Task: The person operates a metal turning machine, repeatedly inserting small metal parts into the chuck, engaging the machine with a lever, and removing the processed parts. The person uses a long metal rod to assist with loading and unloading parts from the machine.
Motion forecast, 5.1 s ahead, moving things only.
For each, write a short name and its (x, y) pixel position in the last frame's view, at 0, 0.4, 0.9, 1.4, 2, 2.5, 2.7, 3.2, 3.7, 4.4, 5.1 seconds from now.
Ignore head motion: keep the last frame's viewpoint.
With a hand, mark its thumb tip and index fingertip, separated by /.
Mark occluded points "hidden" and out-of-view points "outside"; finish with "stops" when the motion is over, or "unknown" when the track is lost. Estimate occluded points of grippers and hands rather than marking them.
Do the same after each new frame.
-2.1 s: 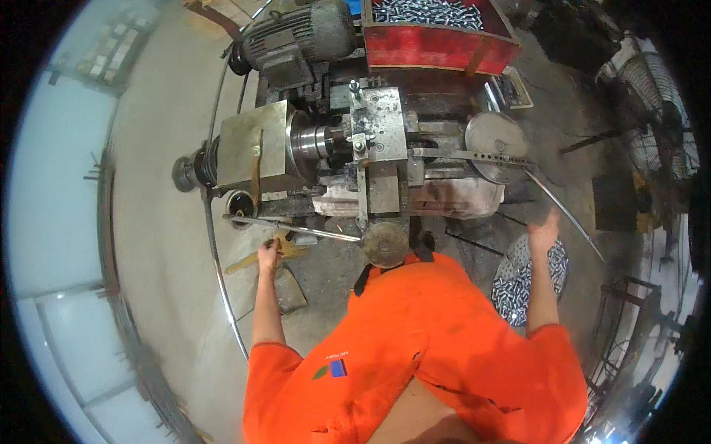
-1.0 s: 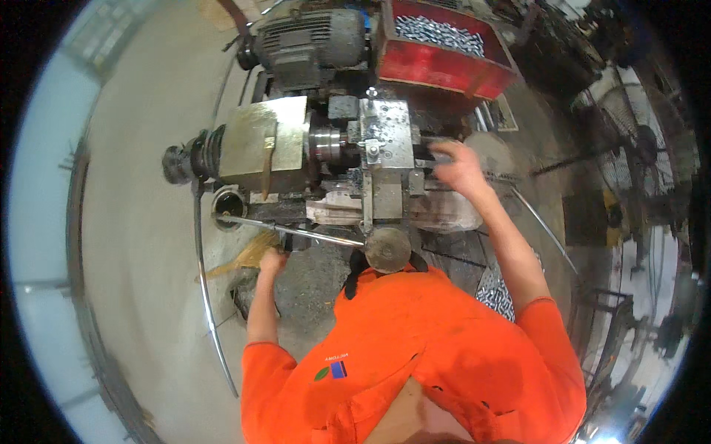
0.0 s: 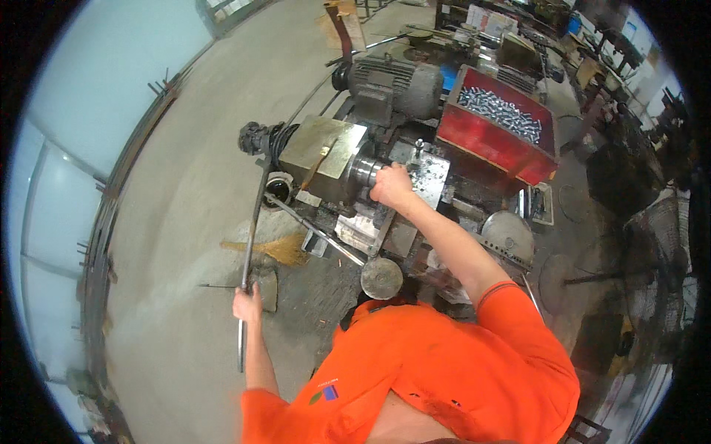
long bent steel clamping lever: (249, 250) (253, 223) (247, 250) (247, 250) (247, 250) (247, 250) (247, 250) (247, 250) (247, 250) (247, 250) (219, 229)
small shiny metal part: (379, 175) (471, 87) hidden hidden hidden hidden hidden hidden hidden hidden hidden
small shiny metal part: hidden hidden hidden hidden (473, 359) (427, 281) (418, 260) (387, 252) (372, 249) (398, 178) (417, 182)
left hand: (251, 284)/(240, 293) (258, 266)/(246, 265) (345, 234)/(338, 232) (331, 225)/(329, 225) (343, 238)/(336, 237) (407, 260)/(411, 266) (413, 255)/(417, 271) (375, 251)/(371, 263) (357, 248)/(355, 260) (242, 276)/(237, 267) (209, 264)/(207, 261)
right hand: (378, 190)/(384, 184) (451, 128)/(453, 107) (444, 337)/(449, 331) (469, 371)/(472, 370) (475, 359)/(479, 362) (439, 299)/(434, 285) (420, 284)/(414, 268) (383, 275)/(371, 264) (370, 268)/(360, 261) (393, 188)/(393, 184) (396, 186)/(398, 185)

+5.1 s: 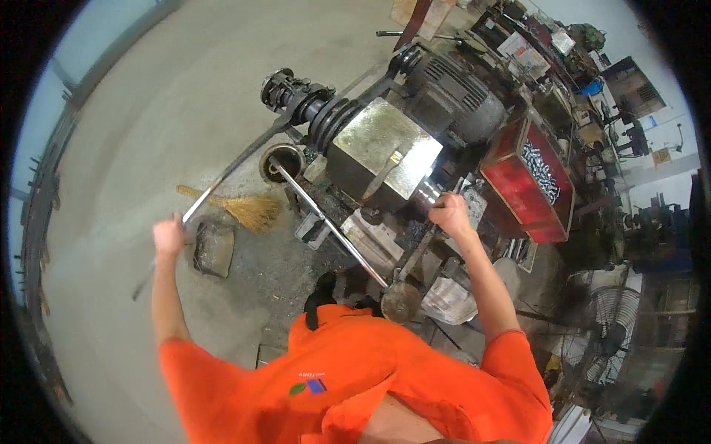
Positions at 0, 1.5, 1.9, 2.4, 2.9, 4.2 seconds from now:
long bent steel clamping lever: (209, 192) (231, 202) stops
chrome cross-slide lever with round hub: (331, 225) (331, 225) (330, 231) (334, 231) (345, 235) (346, 236)
steel feed lever with large disc: hidden (490, 350) (458, 353) (458, 345) (512, 343) (506, 355)
steel tool block carriage: (469, 208) (419, 197) (430, 200) (432, 200) (422, 196) (463, 216)
left hand: (181, 227)/(179, 224) (292, 202)/(285, 205) (308, 195)/(304, 205) (310, 195)/(301, 205) (315, 217)/(308, 224) (298, 235)/(290, 231)
right hand: (435, 210)/(436, 209) (487, 362)/(492, 360) (442, 372)/(445, 373) (439, 369)/(438, 369) (509, 344)/(519, 343) (489, 284)/(493, 268)

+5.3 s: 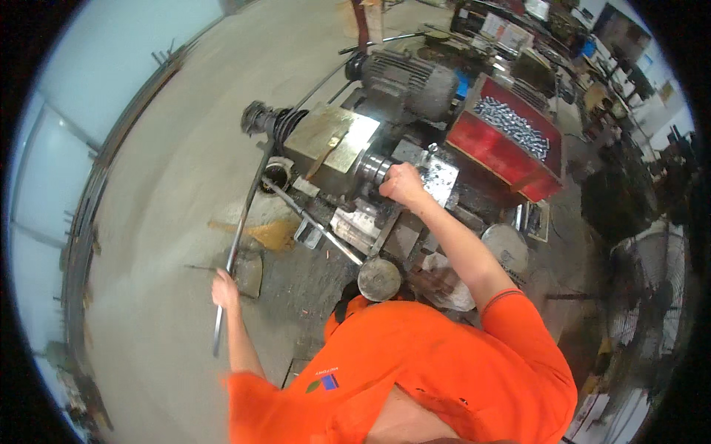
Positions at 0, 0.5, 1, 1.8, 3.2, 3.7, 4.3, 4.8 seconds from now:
long bent steel clamping lever: (237, 239) (251, 202) (242, 232) (242, 232) (242, 232) (242, 232) (242, 232) (221, 220)
small shiny metal part: (389, 174) (496, 114) hidden hidden hidden hidden hidden hidden
small shiny metal part: hidden hidden hidden (456, 374) (416, 261) (383, 250) (394, 179) (398, 177)
left hand: (219, 267)/(223, 280) (265, 223)/(261, 223) (333, 227)/(330, 224) (326, 221)/(328, 222) (412, 258)/(405, 269) (380, 244)/(378, 261) (222, 255)/(219, 247) (212, 257)/(209, 254)
right hand: (387, 187)/(393, 183) (473, 147)/(474, 128) (440, 358)/(444, 356) (445, 375)/(447, 376) (412, 289)/(410, 275) (392, 273)/(383, 264) (396, 189)/(394, 185) (396, 189)/(396, 187)

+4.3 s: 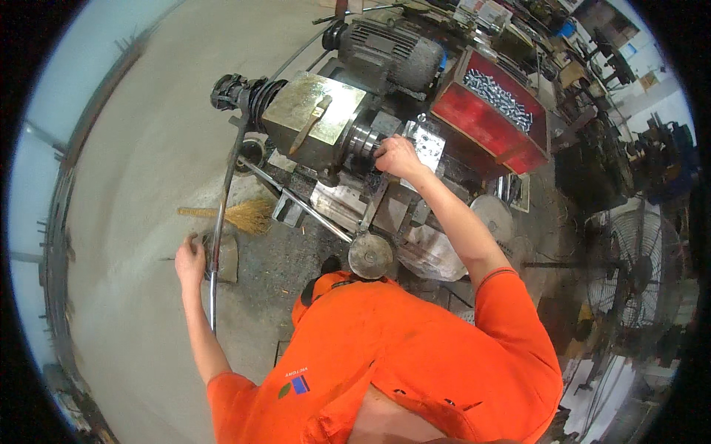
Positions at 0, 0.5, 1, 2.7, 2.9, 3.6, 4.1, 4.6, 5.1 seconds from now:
long bent steel clamping lever: (220, 216) (197, 205) (188, 183) (203, 191) (203, 191) (203, 191) (203, 191) (203, 191) (196, 218)
steel feed lever with large disc: (518, 301) (518, 301) (518, 301) (466, 299) (482, 300) (527, 297) stops
steel tool block carriage: (424, 150) (424, 150) (424, 150) (417, 158) (410, 159) (420, 158) stops
left hand: (201, 244)/(196, 235) (189, 245)/(186, 243) (191, 207)/(189, 199) (275, 182)/(272, 191) (273, 182)/(270, 196) (275, 213)/(269, 204) (286, 221)/(279, 215) (241, 186)/(237, 183) (180, 241)/(187, 253)
right hand: (383, 162)/(380, 157) (383, 161)/(382, 159) (389, 178)/(385, 164) (443, 324)/(444, 324) (473, 324)/(477, 324) (449, 326)/(456, 318) (441, 326)/(443, 322) (401, 182)/(401, 164) (373, 164)/(378, 157)

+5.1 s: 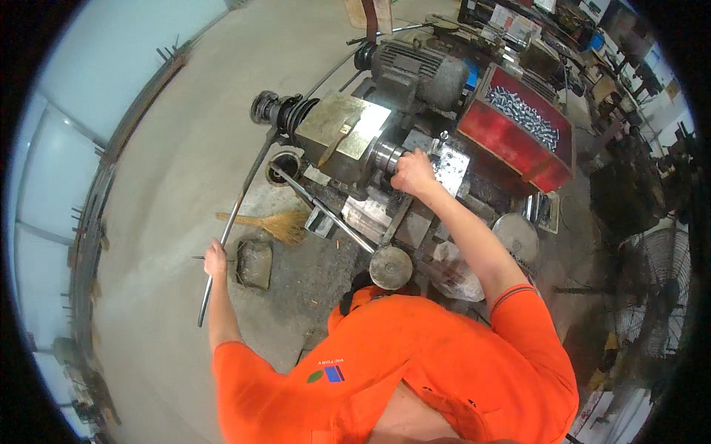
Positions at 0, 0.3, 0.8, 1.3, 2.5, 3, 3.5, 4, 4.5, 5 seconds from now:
long bent steel clamping lever: (232, 220) (254, 226) (269, 193) (256, 220) (256, 220) (256, 220) (256, 220) (256, 220) (256, 218) (227, 199)
small shiny metal part: hidden hidden hidden hidden (459, 362) (459, 252) (412, 227) (398, 195) (404, 163) (414, 168)
left hand: (215, 240)/(221, 252) (237, 249)/(241, 260) (294, 197)/(289, 193) (349, 216)/(341, 215) (354, 220)/(348, 218) (429, 233)/(425, 243) (412, 228)/(406, 235) (360, 212)/(360, 202) (253, 247)/(245, 237) (207, 231)/(205, 227)
right hand: (400, 180)/(406, 173) (402, 178)/(406, 173) (484, 160)/(487, 136) (453, 365)/(459, 364) (459, 363)/(464, 364) (451, 279)/(452, 259) (416, 256)/(407, 241) (406, 214)/(400, 204) (406, 177)/(406, 173) (416, 179)/(415, 176)

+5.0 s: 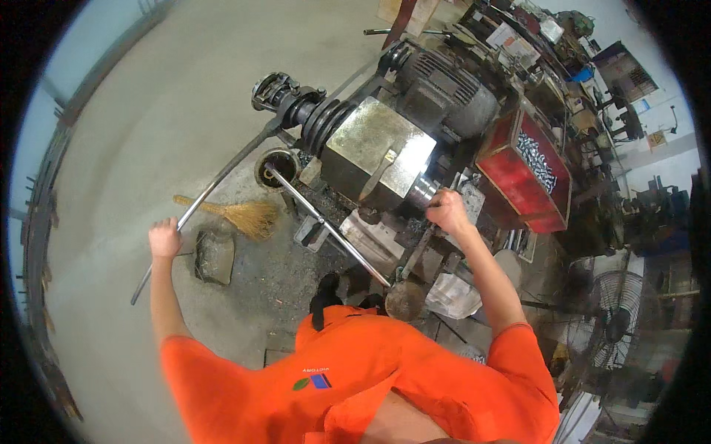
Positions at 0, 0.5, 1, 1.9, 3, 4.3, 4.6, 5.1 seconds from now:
long bent steel clamping lever: (202, 198) (224, 201) (224, 201) (224, 201) (224, 201) (224, 201) (219, 225) (263, 217)
steel feed lever with large disc: (520, 339) (520, 339) (520, 339) (468, 336) (523, 336) (531, 342) stops
steel tool block carriage: (468, 202) (468, 202) (468, 202) (445, 204) (435, 201) (480, 221) stops
left hand: (175, 234)/(173, 229) (279, 231)/(271, 225) (285, 223)/(282, 213) (301, 196)/(294, 206) (288, 219)/(281, 220) (223, 191)/(222, 187) (200, 240)/(200, 255) (248, 243)/(235, 246)
right hand: (432, 208)/(430, 204) (433, 253)/(435, 232) (500, 329)/(509, 318) (445, 355)/(445, 357) (494, 328)/(514, 325) (432, 208)/(431, 201) (419, 205)/(420, 200) (490, 200)/(500, 175)

